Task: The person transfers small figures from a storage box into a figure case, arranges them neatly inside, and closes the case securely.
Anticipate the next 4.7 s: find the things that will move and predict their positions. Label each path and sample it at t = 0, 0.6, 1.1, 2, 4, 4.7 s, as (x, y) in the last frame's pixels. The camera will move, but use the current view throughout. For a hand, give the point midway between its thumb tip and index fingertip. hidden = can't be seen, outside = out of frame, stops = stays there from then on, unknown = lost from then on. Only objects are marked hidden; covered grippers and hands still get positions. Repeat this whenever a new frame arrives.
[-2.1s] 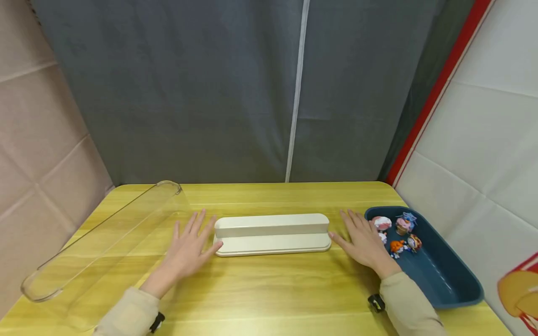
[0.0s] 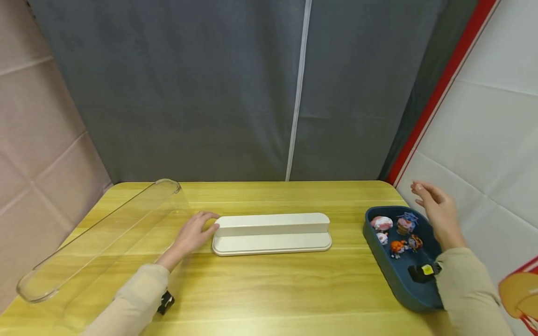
right hand: (417, 185) (425, 197) (424, 203) (414, 210) (408, 222) unknown

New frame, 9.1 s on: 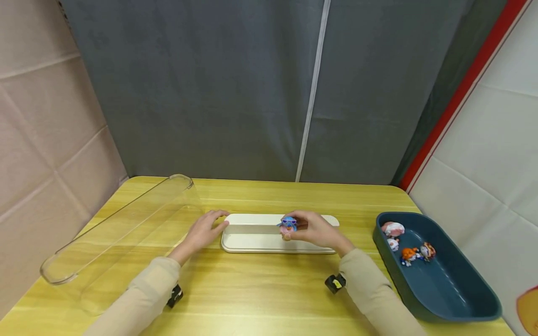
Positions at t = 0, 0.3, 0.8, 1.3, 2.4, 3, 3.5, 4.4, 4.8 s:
pink figure with blue hat: (288, 226) (282, 227) (270, 226) (261, 225) (245, 230) stops
right hand: (284, 230) (277, 231) (265, 229) (256, 229) (240, 235) (237, 235) (236, 232) (248, 226) (269, 226)

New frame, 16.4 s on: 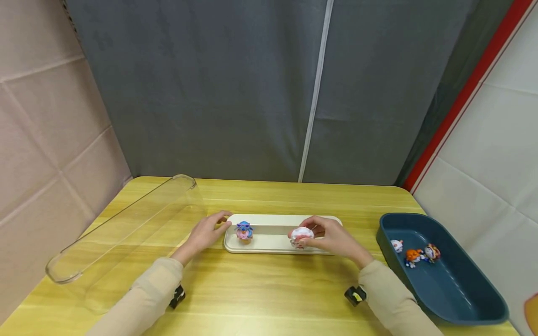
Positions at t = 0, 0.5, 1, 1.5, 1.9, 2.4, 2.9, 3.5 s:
figure with wide white and pink hat: (301, 236) (285, 235) (274, 236) stops
right hand: (301, 238) (284, 236) (273, 237) stops

